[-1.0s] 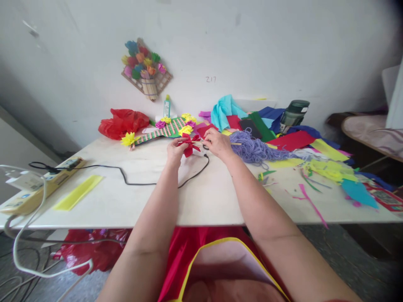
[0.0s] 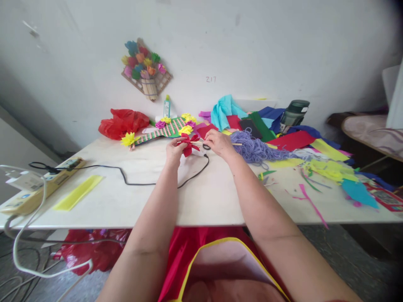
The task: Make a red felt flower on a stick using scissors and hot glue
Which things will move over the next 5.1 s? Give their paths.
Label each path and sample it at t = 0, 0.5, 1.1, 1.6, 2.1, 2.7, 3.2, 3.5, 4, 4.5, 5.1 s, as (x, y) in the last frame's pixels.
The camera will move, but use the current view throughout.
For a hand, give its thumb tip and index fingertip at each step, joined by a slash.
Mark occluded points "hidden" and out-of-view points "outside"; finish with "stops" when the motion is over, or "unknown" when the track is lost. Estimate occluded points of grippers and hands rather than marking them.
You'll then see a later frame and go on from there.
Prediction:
red felt flower: (188, 146) (188, 146) (187, 145) (185, 140) (184, 140) (179, 139) (182, 143) (182, 143) stops
thin wooden stick: (215, 143) (215, 143) (219, 142) (222, 151) (224, 158) stops
white hot glue gun: (198, 152) (198, 152) (198, 152) (198, 152) (194, 151) (203, 146) (205, 134) (201, 139) stops
left hand: (188, 144)/(186, 139) (188, 144)/(186, 139) (185, 143)/(183, 139) (183, 141)/(180, 136) (183, 141)/(180, 136) (178, 140)/(174, 136) (181, 143)/(178, 139) (182, 144)/(179, 140) (183, 144)/(181, 140) stops
right hand: (204, 141)/(204, 143) (203, 141)/(203, 144) (210, 139)/(209, 141) (218, 147)/(217, 148) (196, 156)/(194, 147) (209, 149)/(208, 148) (202, 145)/(207, 145) (197, 148)/(204, 150) (198, 150)/(201, 150) stops

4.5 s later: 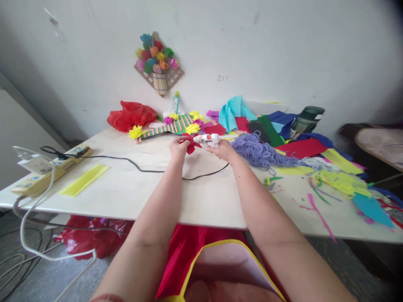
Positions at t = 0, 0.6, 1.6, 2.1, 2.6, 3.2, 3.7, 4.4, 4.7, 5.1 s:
red felt flower: (191, 143) (191, 143) (189, 141) (183, 135) (192, 136) (196, 139) (195, 141) stops
thin wooden stick: (229, 159) (229, 159) (229, 159) (229, 159) (229, 159) (230, 156) (240, 152) (225, 143) stops
white hot glue gun: (208, 139) (209, 139) (218, 132) (213, 140) (202, 151) (207, 151) stops
left hand: (190, 142)/(189, 137) (190, 141)/(189, 138) (187, 140)/(185, 137) (182, 134)/(177, 132) (190, 135)/(186, 132) (194, 139)/(191, 135) (194, 140)/(191, 136) (195, 141)/(192, 137) stops
right hand: (205, 149)/(208, 149) (204, 148)/(206, 147) (210, 140)/(214, 143) (213, 148)/(212, 140) (201, 153)/(198, 148) (221, 156)/(223, 150) (225, 149)/(228, 148) (213, 140)/(214, 143) stops

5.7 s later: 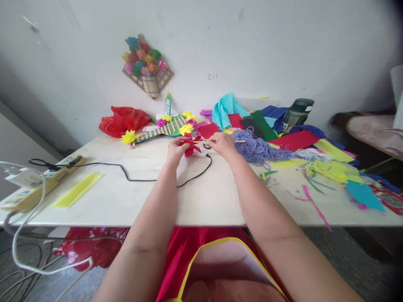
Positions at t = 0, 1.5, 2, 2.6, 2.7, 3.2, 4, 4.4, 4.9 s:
thin wooden stick: (218, 141) (215, 146) (213, 147) (213, 147) (213, 147) (215, 146) stops
left hand: (190, 144)/(189, 140) (187, 142)/(183, 134) (185, 142)/(180, 133) (185, 142)/(182, 134) (186, 141)/(183, 134) (188, 141)/(183, 137) (183, 142)/(184, 137) stops
right hand: (205, 141)/(208, 143) (200, 142)/(203, 143) (198, 143)/(199, 144) (198, 143)/(200, 144) (198, 143)/(201, 143) (201, 142)/(203, 142) stops

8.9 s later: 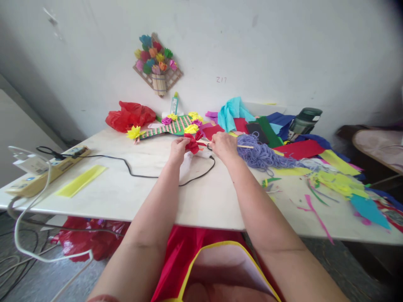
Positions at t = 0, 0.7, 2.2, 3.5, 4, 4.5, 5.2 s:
red felt flower: (193, 145) (193, 145) (197, 142) (201, 145) (198, 142) (198, 144) (196, 148)
thin wooden stick: (225, 145) (224, 147) (215, 136) (218, 135) (211, 138) (211, 139) (213, 145)
right hand: (212, 142)/(211, 141) (211, 142)/(211, 142) (205, 140)/(207, 143) (211, 138)/(209, 135) (204, 141)/(203, 141) (205, 138)/(204, 143) (205, 140)/(206, 145)

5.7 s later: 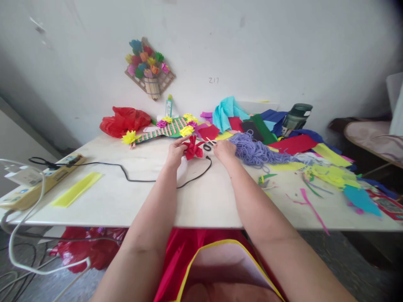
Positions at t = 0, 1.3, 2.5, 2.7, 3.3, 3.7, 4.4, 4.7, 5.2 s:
thin wooden stick: (217, 146) hidden (209, 138) (210, 138) hidden hidden (241, 166) stops
left hand: (188, 147)/(191, 136) (185, 146)/(183, 134) (192, 150)/(195, 138) (193, 150)/(196, 138) (189, 149)/(192, 137) (190, 149)/(193, 137) (192, 150)/(196, 137) (193, 151)/(197, 137) (198, 148)/(198, 138)
right hand: (215, 146)/(215, 147) (219, 156)/(218, 151) (204, 142)/(202, 143) (204, 143)/(202, 144) (216, 152)/(215, 153) (208, 140)/(206, 141) (201, 145)/(200, 146) stops

